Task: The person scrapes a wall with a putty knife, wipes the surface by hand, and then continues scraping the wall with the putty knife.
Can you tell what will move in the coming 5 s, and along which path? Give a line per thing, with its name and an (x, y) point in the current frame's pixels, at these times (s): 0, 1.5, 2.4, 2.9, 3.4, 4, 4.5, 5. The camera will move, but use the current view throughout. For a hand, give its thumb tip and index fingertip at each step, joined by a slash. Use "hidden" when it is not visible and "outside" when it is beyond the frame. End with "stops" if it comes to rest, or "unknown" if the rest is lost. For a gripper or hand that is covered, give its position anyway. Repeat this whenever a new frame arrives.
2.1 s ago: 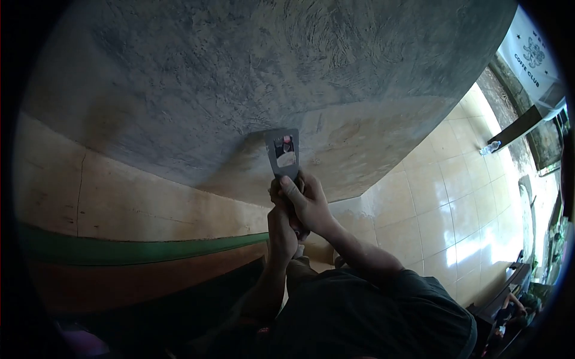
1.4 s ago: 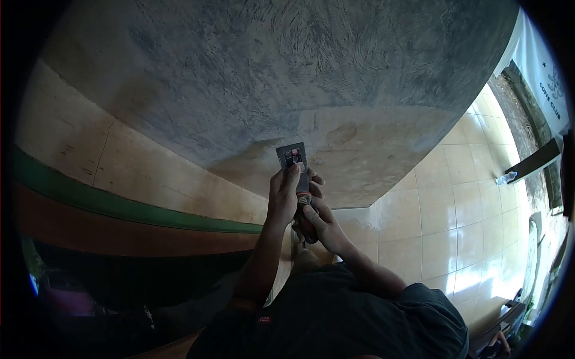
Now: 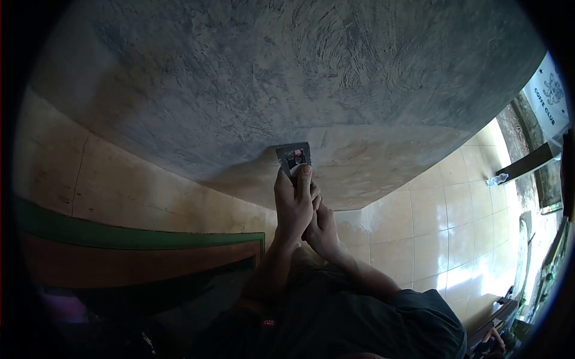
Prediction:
metal putty knife with dark handle: (302, 186) (304, 186) (313, 192) (311, 191) (311, 192) (313, 191) (314, 184) (313, 182)
left hand: (307, 166)/(307, 175) (307, 165)/(309, 171) (300, 169)/(317, 185) (300, 170)/(305, 188) (306, 170)/(307, 191) (305, 168)/(307, 190) (307, 163)/(309, 185) (304, 157)/(306, 182)
right hand: (308, 204)/(302, 209) (309, 203)/(306, 199) (321, 218)/(317, 213) (316, 216)/(313, 217) (315, 216)/(312, 218) (316, 218)/(310, 215) stops

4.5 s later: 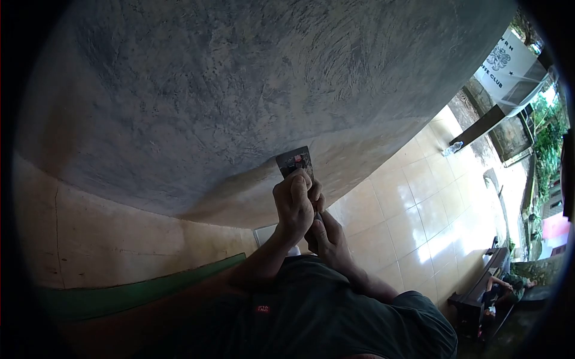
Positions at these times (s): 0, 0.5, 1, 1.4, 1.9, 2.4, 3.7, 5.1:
metal putty knife with dark handle: (305, 192) (305, 191) (308, 190) (306, 189) (305, 195) (302, 196) (310, 211) (306, 201)
left hand: (298, 174)/(304, 194) (296, 169)/(303, 191) (305, 173)/(305, 195) (300, 168)/(304, 190) (301, 176)/(305, 194) (298, 177)/(299, 198) (319, 197)/(318, 209) (304, 183)/(308, 197)
right hand: (314, 221)/(307, 217) (312, 220)/(304, 219) (320, 216)/(313, 221) (315, 220)/(306, 209) (315, 220)/(308, 221) (312, 221)/(306, 219) (325, 232)/(311, 245) (314, 224)/(310, 225)

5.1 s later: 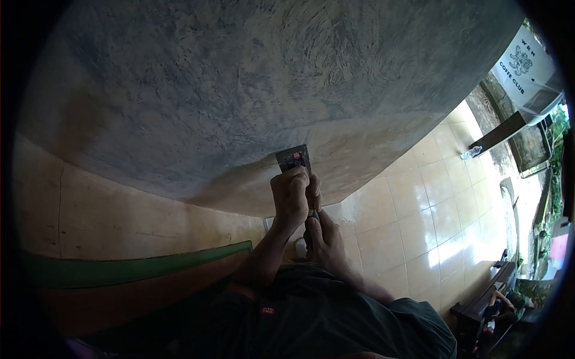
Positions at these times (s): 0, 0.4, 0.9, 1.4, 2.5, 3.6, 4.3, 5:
metal putty knife with dark handle: (303, 193) (302, 191) (303, 187) (302, 190) (303, 186) (308, 181) (307, 185) (310, 179)
left hand: (300, 174)/(303, 189) (301, 175)/(302, 190) (301, 170)/(303, 188) (301, 172)/(303, 188) (301, 166)/(301, 184) (305, 162)/(306, 181) (310, 166)/(313, 186) (308, 156)/(315, 181)
right hand: (310, 218)/(307, 219) (309, 218)/(305, 219) (309, 217)/(305, 213) (310, 218)/(305, 214) (309, 214)/(305, 215) (316, 213)/(310, 217) (313, 214)/(307, 217) (319, 207)/(315, 220)

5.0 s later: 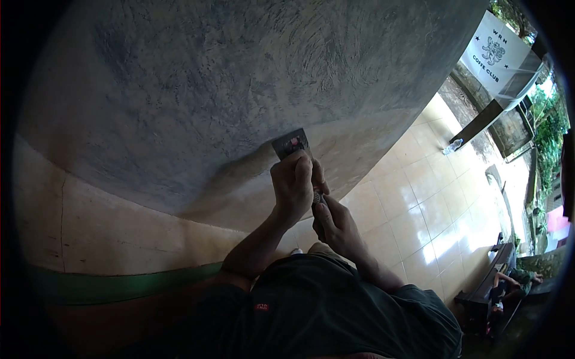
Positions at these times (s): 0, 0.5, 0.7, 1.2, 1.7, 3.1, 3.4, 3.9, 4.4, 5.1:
metal putty knife with dark handle: (307, 177) (304, 183) (309, 185) (310, 184) (312, 184) (319, 175) (321, 174) (316, 182) (314, 186) (313, 182)
left hand: (305, 155)/(313, 177) (302, 164)/(308, 182) (308, 168)/(313, 186) (309, 165)/(314, 183) (311, 164)/(316, 181) (316, 158)/(323, 175) (316, 156)/(324, 171) (312, 163)/(317, 180) stops
right hand: (318, 202)/(315, 215) (315, 206)/(311, 216) (318, 209)/(311, 212) (319, 207)/(315, 213) (323, 208)/(318, 208) (335, 198)/(332, 209) (336, 198)/(333, 210) (338, 215)/(333, 191) (333, 218)/(328, 188) (330, 212)/(328, 183)

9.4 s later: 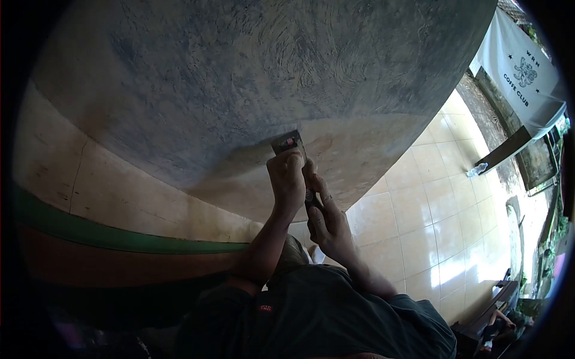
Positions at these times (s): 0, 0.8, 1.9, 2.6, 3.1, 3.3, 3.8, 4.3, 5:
metal putty knife with dark handle: (300, 177) (297, 174) (314, 209) (300, 207) (290, 188) (290, 183) (290, 187) (294, 180) (297, 187)
left hand: (297, 156)/(301, 172) (295, 155)/(296, 172) (297, 187)/(304, 175) (294, 177)/(307, 180) (290, 162)/(295, 172) (293, 164)/(302, 178) (297, 167)/(299, 184) (299, 161)/(300, 180) (303, 158)/(304, 179)
right hand: (314, 209)/(318, 176) (309, 208)/(314, 177) (315, 237)/(326, 218) (306, 234)/(314, 214) (295, 214)/(303, 194) (295, 209)/(297, 193) (295, 211)/(289, 213) (299, 206)/(294, 206) (307, 209)/(303, 206)

